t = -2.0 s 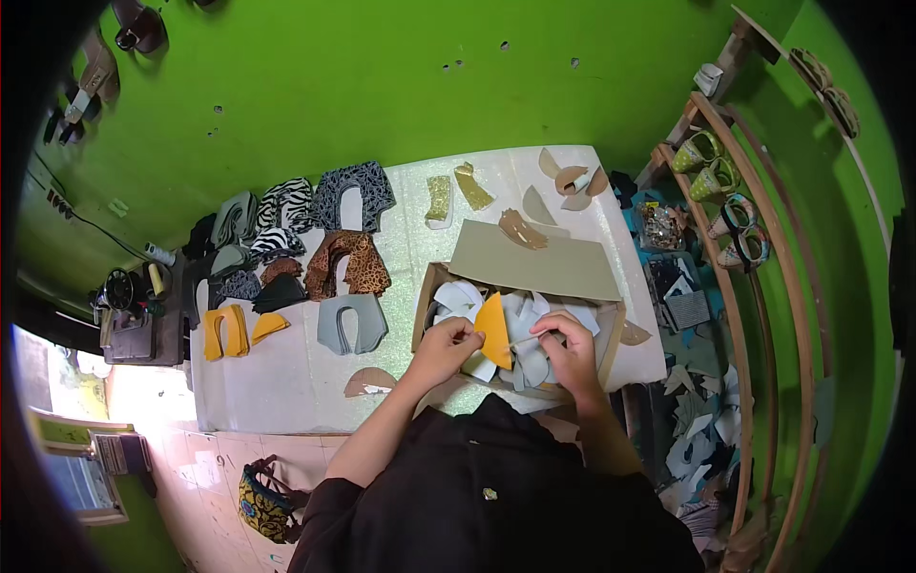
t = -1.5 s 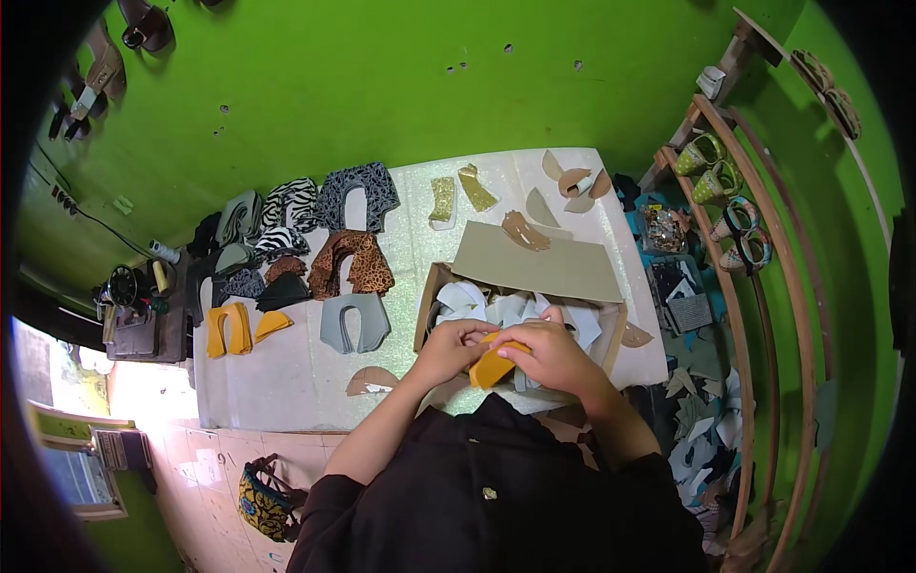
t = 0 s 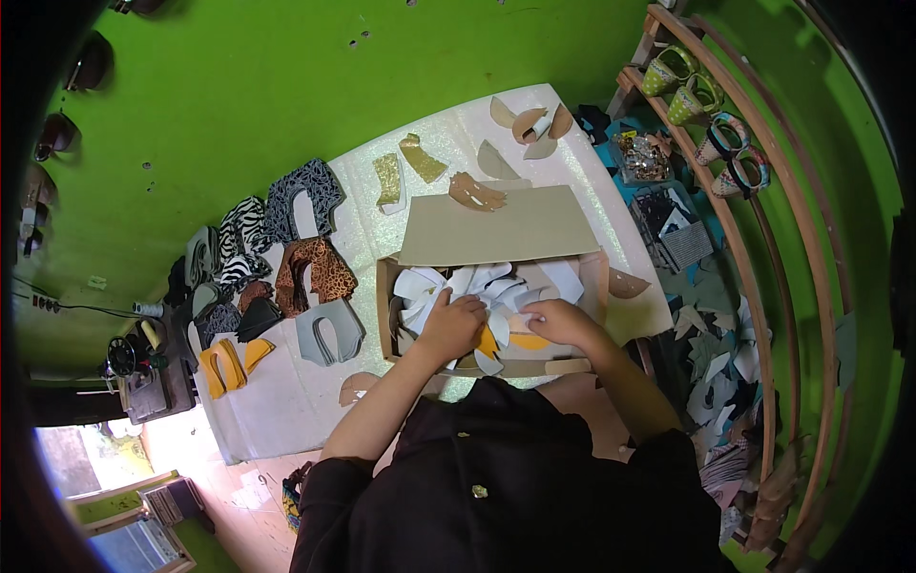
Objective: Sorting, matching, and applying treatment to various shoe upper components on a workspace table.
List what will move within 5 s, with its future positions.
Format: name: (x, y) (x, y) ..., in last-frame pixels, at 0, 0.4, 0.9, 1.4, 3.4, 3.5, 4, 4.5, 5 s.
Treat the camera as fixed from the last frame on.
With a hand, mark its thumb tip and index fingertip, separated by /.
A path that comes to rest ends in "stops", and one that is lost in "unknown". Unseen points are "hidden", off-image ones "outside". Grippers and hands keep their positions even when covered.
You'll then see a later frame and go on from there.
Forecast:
yellow half-moon fabric pieces: (487, 344) (481, 339) (478, 323) (482, 324) (469, 362) (472, 353) (476, 355) (473, 342) (459, 319)
yellow half-moon fabric piece: (528, 341) (518, 341) (521, 326) (525, 325) (488, 341) hidden hidden hidden hidden
left hand: (479, 327)/(482, 315) (472, 327)/(475, 315) (463, 313)/(462, 305) (467, 316)/(466, 312) (468, 320)/(486, 316) (466, 328)/(484, 318) (466, 371)/(468, 339) (454, 349)/(456, 330) (439, 327)/(441, 314)
right hand: (528, 327)/(523, 311) (531, 347)/(524, 317) (538, 324)/(532, 319) (538, 335)/(539, 325) (501, 338)/(489, 329) (495, 335)/(483, 321) (483, 358)/(477, 333) (531, 329)/(520, 312) (528, 332)/(533, 310)

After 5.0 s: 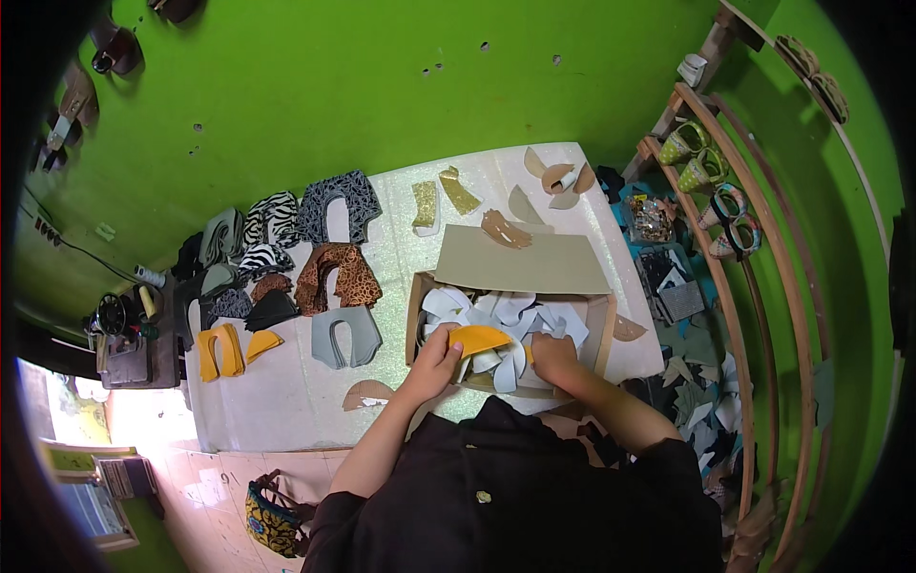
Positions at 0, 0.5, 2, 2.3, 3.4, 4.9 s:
yellow half-moon fabric pieces: (478, 340) (472, 331) (287, 409) (293, 401) (293, 382) (280, 338)
yellow half-moon fabric piece: (530, 352) (549, 342) hidden hidden hidden hidden
left hand: (459, 344)/(461, 333) (459, 339)/(461, 326) (300, 420)/(290, 405) (297, 408)/(292, 396) (296, 389)/(291, 378) (279, 349)/(276, 341)
right hand: (532, 364)/(539, 344) (557, 350)/(558, 341) (309, 403)/(299, 399) (311, 395)/(299, 389) (307, 382)/(307, 374) (296, 350)/(302, 338)

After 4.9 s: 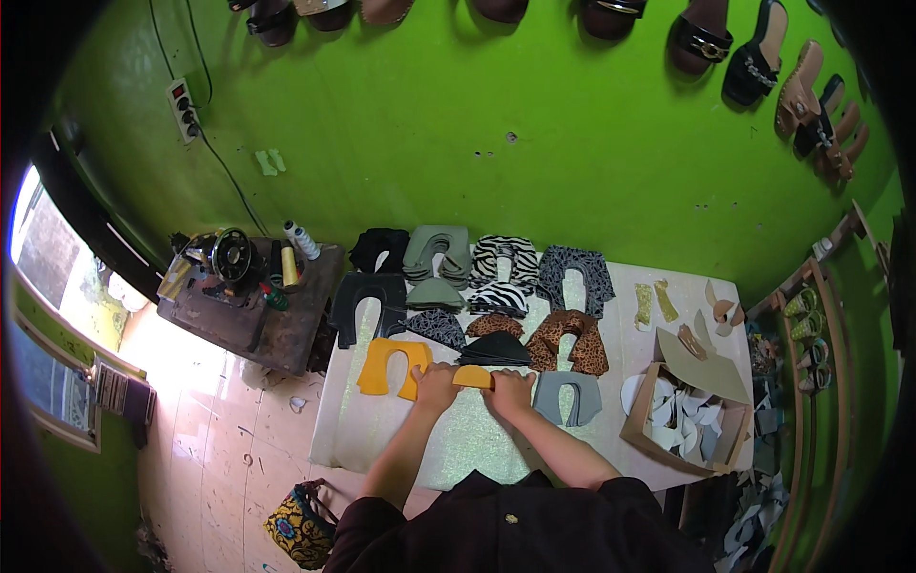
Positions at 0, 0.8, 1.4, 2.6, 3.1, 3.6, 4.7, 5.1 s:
grey U-shaped shoe upper: hidden hidden hidden hidden (680, 422) (702, 415) stops
left hand: (461, 386)/(459, 377) (524, 404)/(522, 402) (635, 448)/(641, 435) (633, 446)/(638, 437) (635, 447)/(640, 438) (632, 446)/(637, 436) (658, 449)/(660, 427) (656, 417)/(654, 409)
right hand: (483, 393)/(491, 383) (636, 421)/(638, 409) (685, 450)/(685, 431) (686, 444)/(674, 433) (688, 430)/(690, 423) (710, 420)/(714, 400) (724, 426)/(723, 419) (715, 418)/(714, 402)

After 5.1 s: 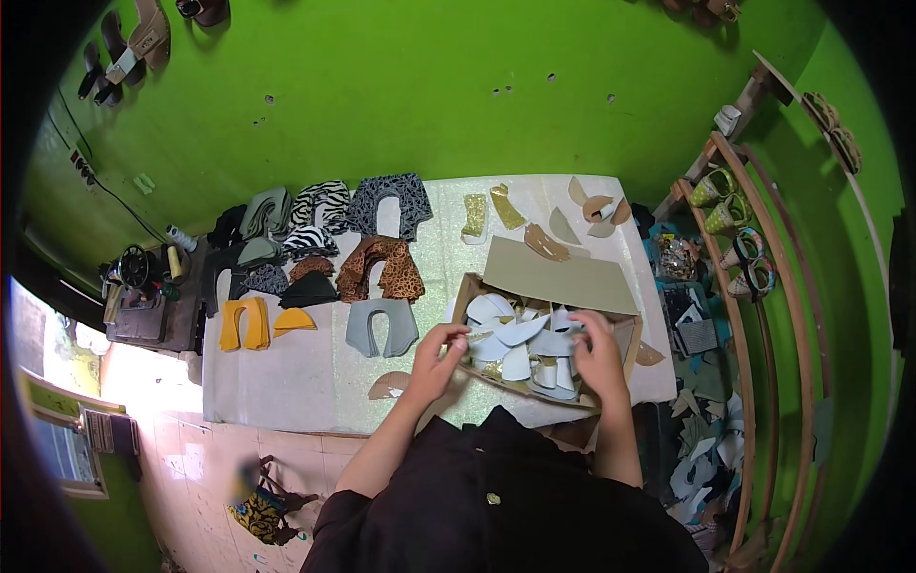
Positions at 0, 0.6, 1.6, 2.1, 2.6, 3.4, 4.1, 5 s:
grey U-shaped shoe upper: (554, 344) (594, 339) (404, 339) (378, 317) (383, 314) stops
grey U-shaped shoe upper: hidden hidden (560, 340) (560, 340) (560, 340) (570, 334) (499, 334) (367, 334)
left hand: (465, 343)/(468, 333) (492, 357)/(496, 348) (373, 334)/(369, 333) (356, 318)/(351, 319) (366, 320)/(345, 306) (397, 331)/(394, 318) (482, 343)/(472, 307) (329, 335)/(331, 338)
right hand: (579, 343)/(572, 322) (606, 351)/(605, 338) (423, 349)/(419, 342) (392, 324)/(397, 326) (389, 364)/(387, 333) (584, 325)/(588, 324) (492, 324)/(479, 297) (391, 343)/(394, 342)

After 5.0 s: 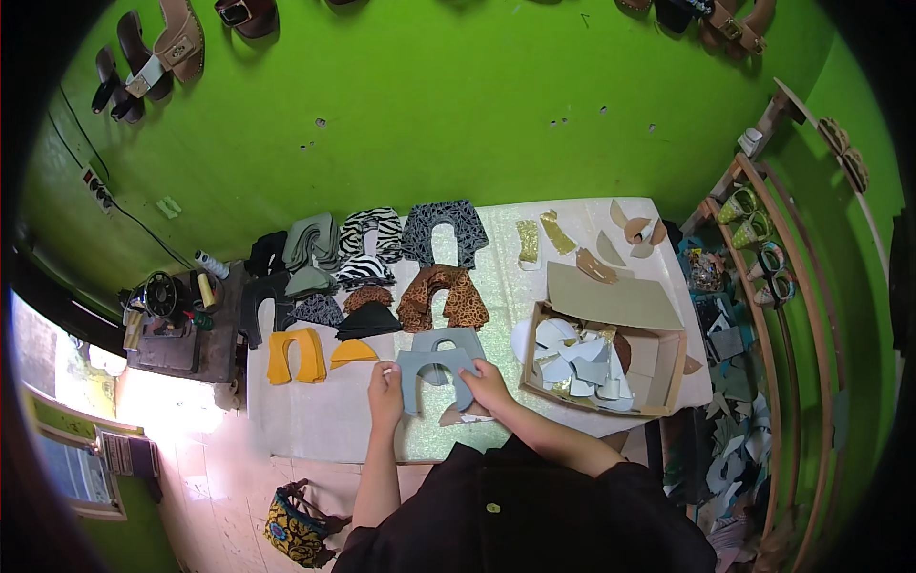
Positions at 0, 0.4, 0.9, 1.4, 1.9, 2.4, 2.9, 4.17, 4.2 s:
grey U-shaped shoe upper: (434, 362) (445, 341) (448, 336) (450, 337) (448, 339) (448, 339) (448, 339) hidden hidden
grey U-shaped shoe upper: (591, 370) (591, 370) (591, 370) (591, 370) (591, 370) (583, 368) (525, 362) (447, 338) (448, 339)
left hand: (396, 367)/(397, 369) (416, 348)/(414, 353) (444, 355)/(414, 332) (442, 362)/(429, 340) (445, 361)/(438, 344) (477, 370)/(479, 353) (499, 387)/(481, 342) (425, 352)/(419, 352) (425, 352)/(418, 352)
right hand: (457, 371)/(458, 369) (473, 341)/(479, 343) (456, 355)/(487, 323) (460, 368)/(477, 345) (541, 365)/(551, 347) (590, 374)/(594, 363) (557, 375)/(560, 373) (472, 340)/(481, 340) (472, 341)/(480, 340)

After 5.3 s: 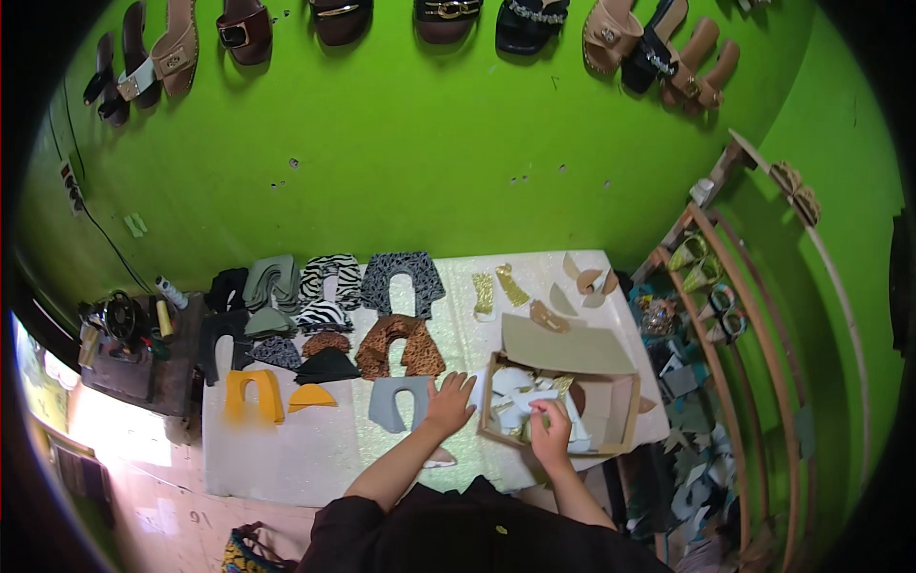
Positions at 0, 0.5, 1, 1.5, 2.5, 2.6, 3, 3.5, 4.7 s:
white curved lining piece: hidden (478, 382) (485, 398) (508, 408) (504, 402) (505, 401) (502, 404) (501, 400) hidden
pale blue-grey fabric piece: hidden hidden hidden hidden hidden hidden hidden (552, 407) (477, 395)
left hand: (471, 404)/(472, 381) (471, 390)/(472, 377) (469, 408)/(471, 407) (496, 411)/(487, 400) (485, 416)/(490, 406) (485, 417)/(490, 407) (484, 421)/(489, 409) (494, 416)/(489, 397) (457, 399)/(461, 416)
right hand: (536, 410)/(533, 405) (550, 412)/(546, 408) (542, 421)/(541, 411) (533, 424)/(526, 409) (528, 437)/(511, 429) (531, 445)/(511, 439) (529, 392)/(529, 389) (572, 417)/(571, 410) (564, 426)/(562, 408)

